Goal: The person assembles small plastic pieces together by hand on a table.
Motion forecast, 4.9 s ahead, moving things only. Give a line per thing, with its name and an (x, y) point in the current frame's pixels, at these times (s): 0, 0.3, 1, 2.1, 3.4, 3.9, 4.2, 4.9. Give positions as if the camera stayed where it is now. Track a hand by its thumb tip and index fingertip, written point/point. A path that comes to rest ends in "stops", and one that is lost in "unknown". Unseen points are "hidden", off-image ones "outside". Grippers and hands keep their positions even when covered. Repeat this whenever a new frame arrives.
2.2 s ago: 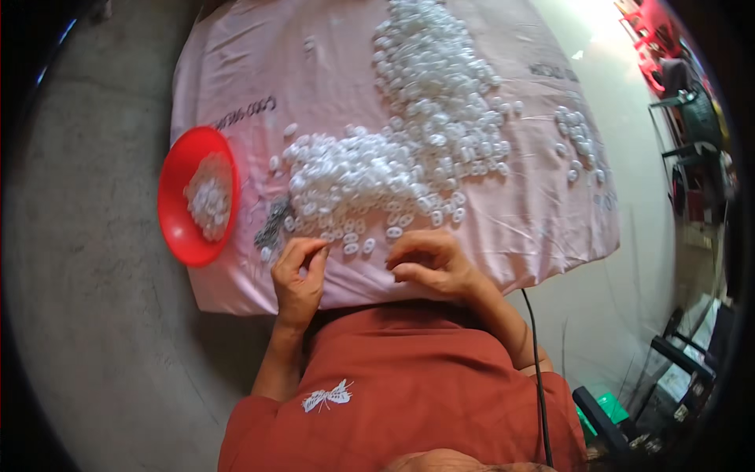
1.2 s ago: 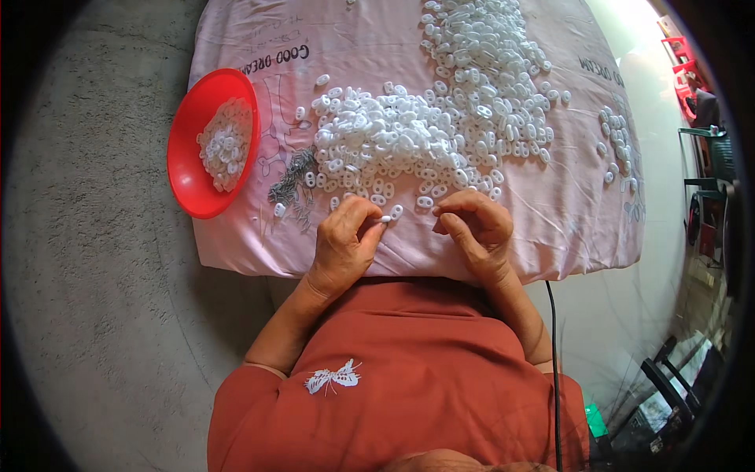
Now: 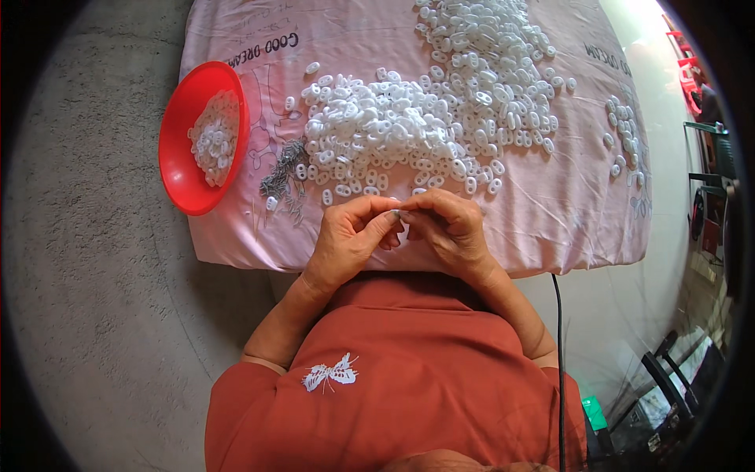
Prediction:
white oval plastic piece: (398, 214) (400, 217) (381, 231) (397, 216) (399, 203) (400, 206) (401, 204) (391, 219)
left hand: (394, 216)/(404, 209) (394, 218)/(400, 214) (347, 174)/(349, 168) (362, 177)/(359, 158) (388, 208)/(394, 201) (392, 210)/(398, 205) (397, 208)/(397, 210) (292, 203)/(292, 196)

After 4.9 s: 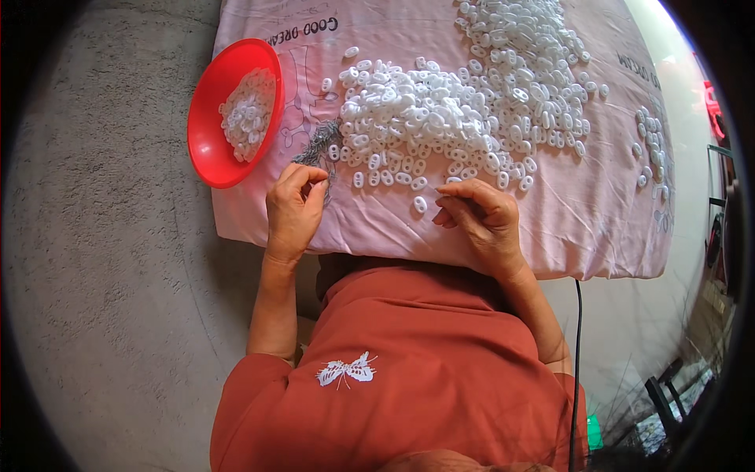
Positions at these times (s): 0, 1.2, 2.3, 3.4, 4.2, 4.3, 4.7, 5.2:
left hand: (322, 183)/(322, 177) (430, 177)/(434, 176) (437, 182)/(440, 181) (402, 185)/(407, 180) (411, 212)/(409, 204) (410, 210)/(408, 202) (408, 214)/(410, 199) (411, 214)/(419, 205)
right hand: (448, 201)/(440, 192) (449, 200)/(452, 166) (447, 201)/(450, 171) (452, 200)/(449, 171) (454, 198)/(448, 179) stops

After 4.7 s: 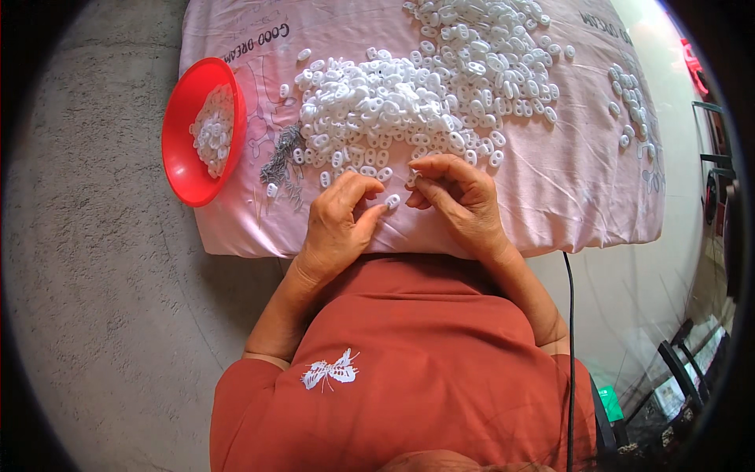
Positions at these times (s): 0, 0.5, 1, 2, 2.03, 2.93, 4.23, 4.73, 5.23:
white oval plastic piece: (392, 202) (395, 186) (399, 168) (408, 169) (408, 169) (407, 171) stops
left hand: (379, 207)/(379, 191) (382, 207)/(388, 197) (389, 167)/(391, 158) (396, 169)/(403, 157) (396, 169)/(403, 157) (395, 176)/(400, 163) (397, 184)/(403, 173) (407, 194)/(405, 173) (408, 196)/(404, 169)

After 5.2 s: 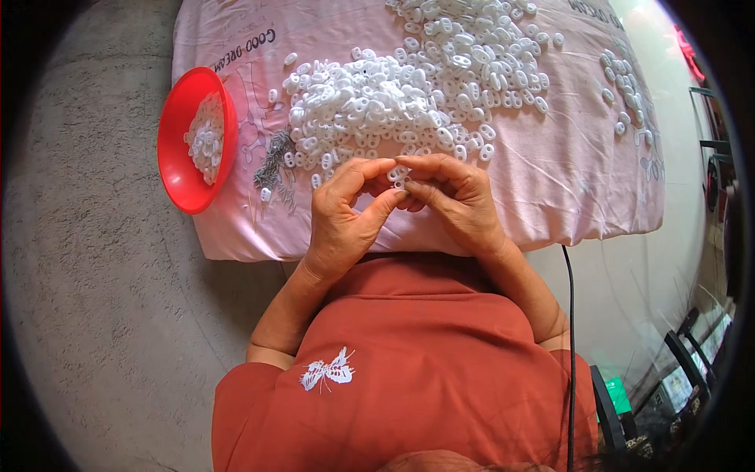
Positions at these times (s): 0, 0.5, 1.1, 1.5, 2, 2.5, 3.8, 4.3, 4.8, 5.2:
white oval plastic piece: (398, 173) (398, 171) (403, 171) (403, 174) (406, 175) (413, 176) hidden hidden hidden hidden
white oval plastic piece: hidden hidden hidden hidden hidden hidden (328, 158) (331, 162) (338, 165) (345, 168)
left hand: (398, 195)/(392, 167) (399, 192)/(392, 165) (403, 189)/(397, 165) (403, 191)/(398, 168) (405, 188)/(400, 168) (409, 184)/(410, 166) (323, 168)/(323, 155) (331, 171)/(327, 154) (331, 168)/(331, 156) (338, 171)/(338, 159)
right hand: (410, 187)/(400, 162) (412, 184)/(403, 159) (414, 184)/(406, 160) (416, 185)/(407, 163) (418, 184)/(411, 165) (424, 182)/(419, 169) (414, 184)/(404, 172) stops

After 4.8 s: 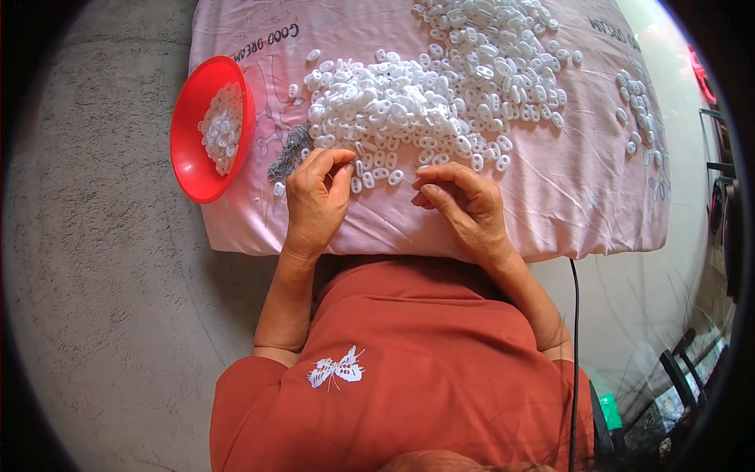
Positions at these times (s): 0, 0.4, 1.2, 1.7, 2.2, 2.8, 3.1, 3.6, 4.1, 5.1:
white oval plastic piece: (355, 165) (362, 168) (412, 184) (420, 186) (423, 185) (425, 181) (426, 182) (426, 185) (426, 184) (426, 190)
left hand: (348, 167)/(349, 156) (355, 171)/(355, 159) (401, 184)/(411, 168) (353, 173)/(357, 164) (301, 181)/(299, 179) (327, 178)/(326, 177) (328, 173)/(332, 164) (336, 176)/(337, 169) (337, 175)/(334, 172) (410, 191)/(412, 184)

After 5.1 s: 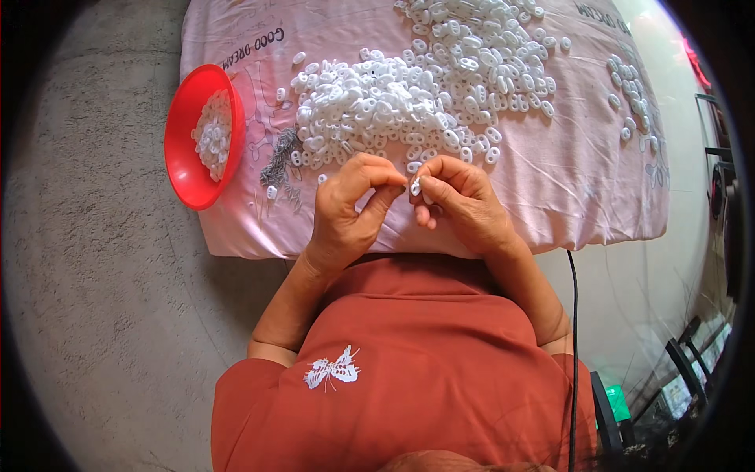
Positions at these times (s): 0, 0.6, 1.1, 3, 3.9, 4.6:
white oval plastic piece: (415, 186) (405, 187) (402, 189) (464, 148) (430, 167) (425, 169)
left hand: (399, 188)/(400, 182) (390, 179)/(395, 167) (392, 184)/(395, 167) (416, 167)/(414, 162) (410, 157)/(409, 158) (414, 162)/(413, 163)
right hand: (424, 178)/(415, 185) (415, 184)/(408, 187) (411, 189)/(407, 191) (471, 153)/(461, 148) (437, 169)/(432, 167) (435, 170)/(430, 170)

